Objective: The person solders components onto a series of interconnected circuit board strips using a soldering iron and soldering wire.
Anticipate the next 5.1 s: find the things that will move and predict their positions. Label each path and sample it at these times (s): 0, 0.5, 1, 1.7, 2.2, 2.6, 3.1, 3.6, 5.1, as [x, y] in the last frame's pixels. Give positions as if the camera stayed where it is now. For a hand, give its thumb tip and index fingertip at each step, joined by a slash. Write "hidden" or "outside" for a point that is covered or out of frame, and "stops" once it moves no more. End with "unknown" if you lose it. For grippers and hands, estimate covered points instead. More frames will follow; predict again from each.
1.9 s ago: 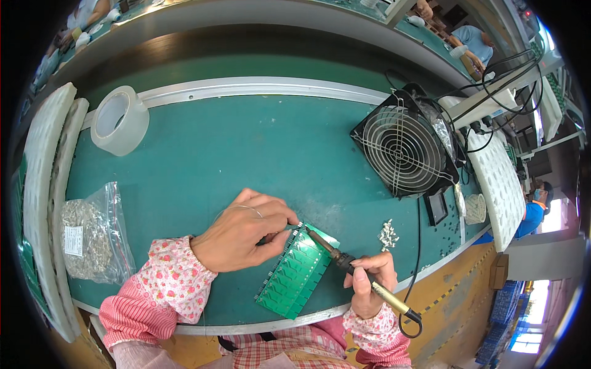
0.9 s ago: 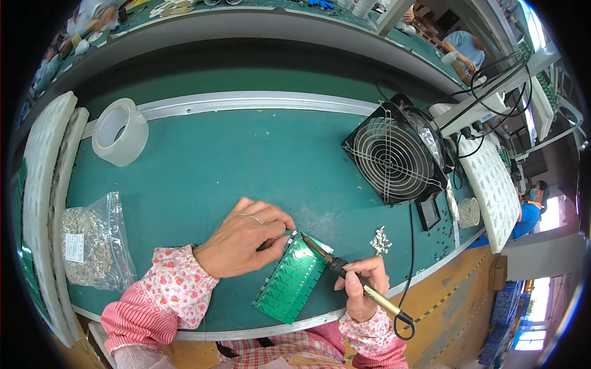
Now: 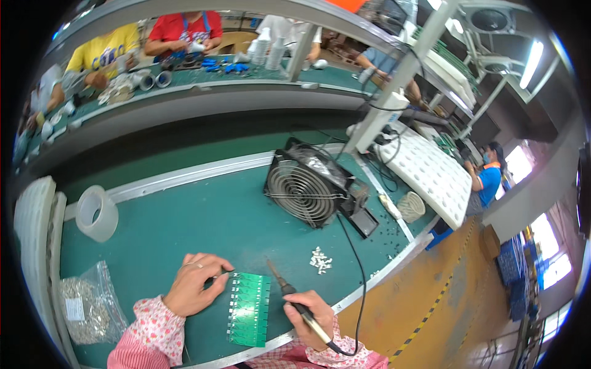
soldering iron with gold and black handle: [294, 299] [256, 324] [319, 302] [296, 294] [295, 299] [297, 295] [295, 296] [292, 302] [294, 306]
thin silver solder wire: [195, 265] [177, 342] [180, 264] [185, 268] [186, 268] [186, 268] [187, 267] [187, 267] [184, 279]
left hand: [226, 281]/[220, 284] [215, 343]/[205, 343] [220, 279]/[214, 281] [221, 288]/[212, 291] [222, 288]/[214, 292] [225, 289]/[217, 292] [226, 287]/[218, 291] [223, 284]/[216, 288] [221, 296]/[213, 301]
right hand: [285, 306]/[287, 296] [256, 339]/[242, 333] [315, 300]/[318, 292] [291, 289]/[296, 287] [289, 298]/[294, 292] [293, 292]/[298, 288] [290, 296]/[294, 290] [274, 314]/[281, 298] [289, 305]/[293, 300]

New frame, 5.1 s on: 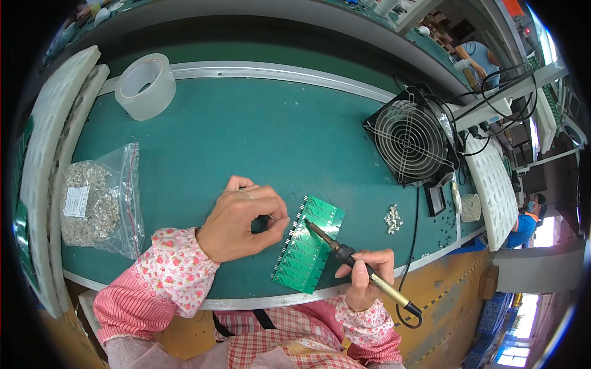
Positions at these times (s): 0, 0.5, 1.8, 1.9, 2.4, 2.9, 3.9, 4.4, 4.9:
soldering iron with gold and black handle: [357, 263] [357, 258] [361, 255] [365, 257] [354, 266] [349, 272] [353, 271] [352, 269] [355, 266]
right hand: [354, 260]/[359, 256] [355, 257]/[359, 251] [359, 254]/[361, 247] [366, 255]/[366, 249] [348, 260]/[356, 257] [340, 265]/[349, 263] [352, 268]/[355, 263] [351, 266]/[355, 261] [354, 264]/[357, 258]

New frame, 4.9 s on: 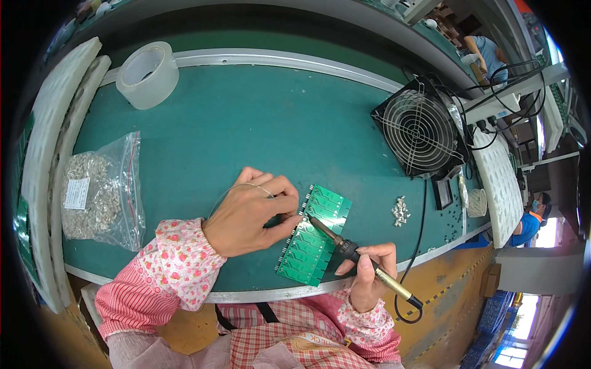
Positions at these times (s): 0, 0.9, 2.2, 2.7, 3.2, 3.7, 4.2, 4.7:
soldering iron with gold and black handle: [361, 259] [365, 266] [363, 264] [359, 266] [364, 272] [358, 274] stops
thin silver solder wire: [249, 184] [243, 185] [246, 186] [248, 188] [245, 187] [248, 194] stops
left hand: [292, 220]/[283, 218] [286, 224]/[282, 218] [290, 226]/[284, 221] [293, 225]/[285, 221] [287, 230]/[282, 223] [287, 238]/[286, 231] [288, 238]/[285, 230] [290, 236]/[289, 229]
right hand: [360, 257]/[363, 251] [369, 265]/[370, 257] [365, 263]/[366, 257] [361, 263]/[363, 257] [371, 268]/[371, 262] [360, 271]/[360, 266] [357, 273]/[357, 267] [359, 270]/[361, 264]

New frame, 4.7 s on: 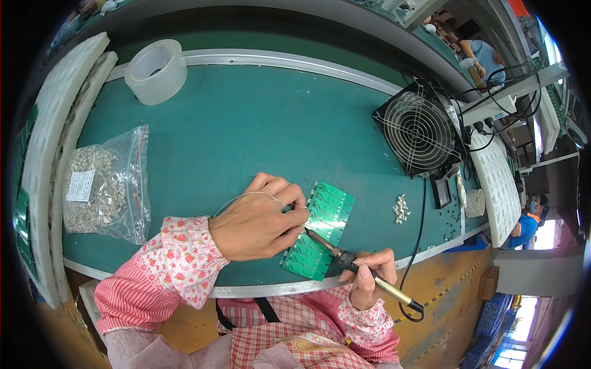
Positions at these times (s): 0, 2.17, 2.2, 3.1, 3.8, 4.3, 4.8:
thin silver solder wire: [256, 192] [220, 217] [219, 217] [236, 184] [238, 187] [238, 185] [242, 188]
left hand: [294, 233]/[293, 225] [279, 233]/[261, 245] [279, 235]/[260, 246] [280, 223]/[264, 227] [280, 231]/[263, 233] [284, 228]/[264, 231] [285, 229]/[270, 232]

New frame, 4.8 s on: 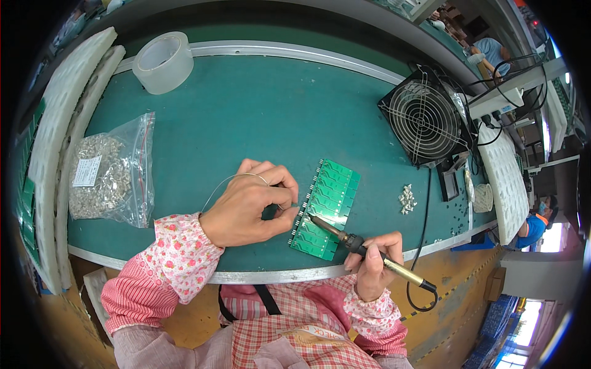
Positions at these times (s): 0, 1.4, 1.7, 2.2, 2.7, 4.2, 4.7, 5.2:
soldering iron with gold and black handle: [368, 251] [368, 249] [364, 256] [359, 258] [364, 255] [362, 260] stops
right hand: [369, 247]/[371, 243] [368, 244]/[373, 244] [363, 247]/[371, 248] [357, 252]/[366, 249] [364, 251]/[370, 248] stops

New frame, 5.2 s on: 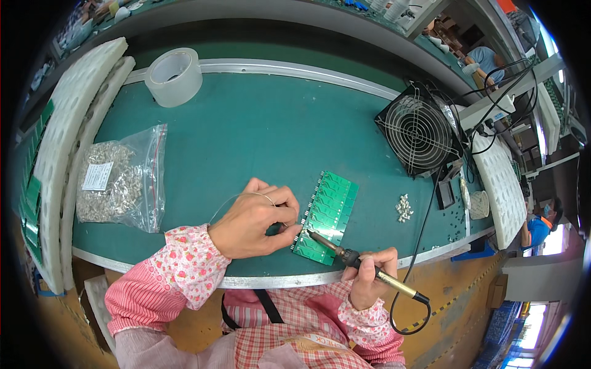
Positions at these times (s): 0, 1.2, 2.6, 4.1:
soldering iron with gold and black handle: [364, 265] [364, 274] [362, 271] [358, 279]
left hand: [295, 232]/[284, 230] [287, 241]/[277, 240] [291, 242]/[283, 239] [285, 250]/[282, 247]
right hand: [363, 257]/[369, 259] [374, 268]/[370, 268] [371, 265]/[369, 265] [363, 273]/[364, 272]

